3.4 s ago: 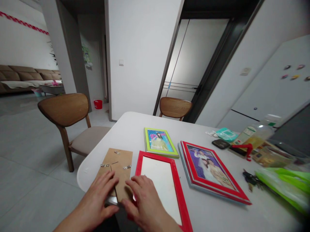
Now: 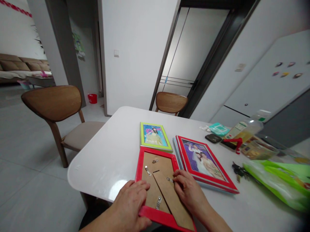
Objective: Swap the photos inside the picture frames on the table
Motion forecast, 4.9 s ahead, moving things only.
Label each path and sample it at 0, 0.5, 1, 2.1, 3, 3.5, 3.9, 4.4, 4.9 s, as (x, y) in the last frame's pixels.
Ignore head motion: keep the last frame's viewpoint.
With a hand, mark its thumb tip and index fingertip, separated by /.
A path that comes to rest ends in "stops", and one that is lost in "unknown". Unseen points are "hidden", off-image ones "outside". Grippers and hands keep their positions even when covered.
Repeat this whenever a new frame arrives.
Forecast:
red picture frame: (161, 186) (161, 185) (159, 185) (179, 167) (205, 163) stops
lime green picture frame: (155, 137) (155, 137) (155, 137) (155, 137) (151, 160) (144, 159) (143, 174) (146, 173) (147, 179)
brown backing board of the green frame: hidden hidden hidden hidden hidden (148, 166) (143, 172) (145, 170) (146, 176)
photo of a girl on blue with paper backing: (155, 136) (155, 136) (155, 136) (155, 136) (150, 159) hidden hidden hidden hidden
left hand: (148, 226)/(149, 202) (148, 228)/(149, 204) (147, 230)/(151, 198) (194, 195)/(170, 163) (149, 200)/(148, 179) (145, 194)/(140, 173) (137, 208)/(137, 207) (132, 205)/(133, 190) (136, 214)/(134, 196)
right hand: (177, 182)/(172, 183) (145, 170)/(144, 177) (154, 158)/(154, 161) (197, 169)/(184, 162) (185, 191)/(179, 178) (168, 183)/(166, 166) (148, 205)/(145, 184) (140, 186)/(137, 188) (159, 167)/(153, 165)

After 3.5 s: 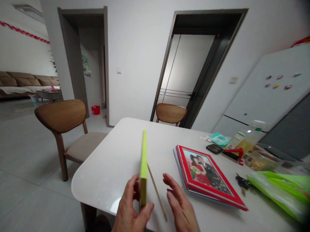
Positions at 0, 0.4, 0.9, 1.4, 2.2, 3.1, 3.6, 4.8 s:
lime green picture frame: (144, 168) (144, 183) (147, 183) (148, 189) (147, 189) (152, 192) (154, 189) (151, 190)
brown backing board of the green frame: (148, 174) (144, 182) (146, 180) (147, 186) (147, 186) (135, 176) (108, 177) (99, 176)
photo of a girl on blue with paper backing: hidden hidden hidden hidden hidden hidden (153, 185) (122, 175)
left hand: (146, 203)/(141, 181) (138, 218)/(139, 219) (134, 218)/(135, 201) (137, 227)/(136, 207) (140, 230)/(139, 203) (122, 180)/(123, 169) (110, 184)/(111, 169) (120, 198)/(132, 176)
right hand: (168, 192)/(166, 176) (150, 217)/(146, 195) (141, 197)/(138, 199) (160, 178)/(154, 176) (147, 165)/(144, 162) (150, 181)/(148, 170) (170, 184)/(171, 171) (134, 171)/(141, 156)

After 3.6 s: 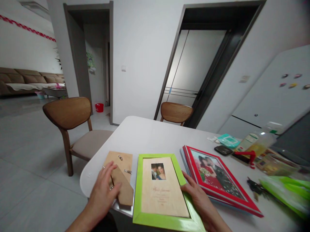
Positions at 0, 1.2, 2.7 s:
brown backing board of the green frame: (118, 175) (109, 174) (116, 182)
photo of a girl on blue with paper backing: (162, 185) (131, 173) (157, 190)
left hand: (119, 182)/(119, 167) (131, 197)/(142, 175) (101, 201)/(108, 194)
right hand: (181, 184)/(180, 171) (144, 170)/(150, 155) (167, 185)/(167, 175)

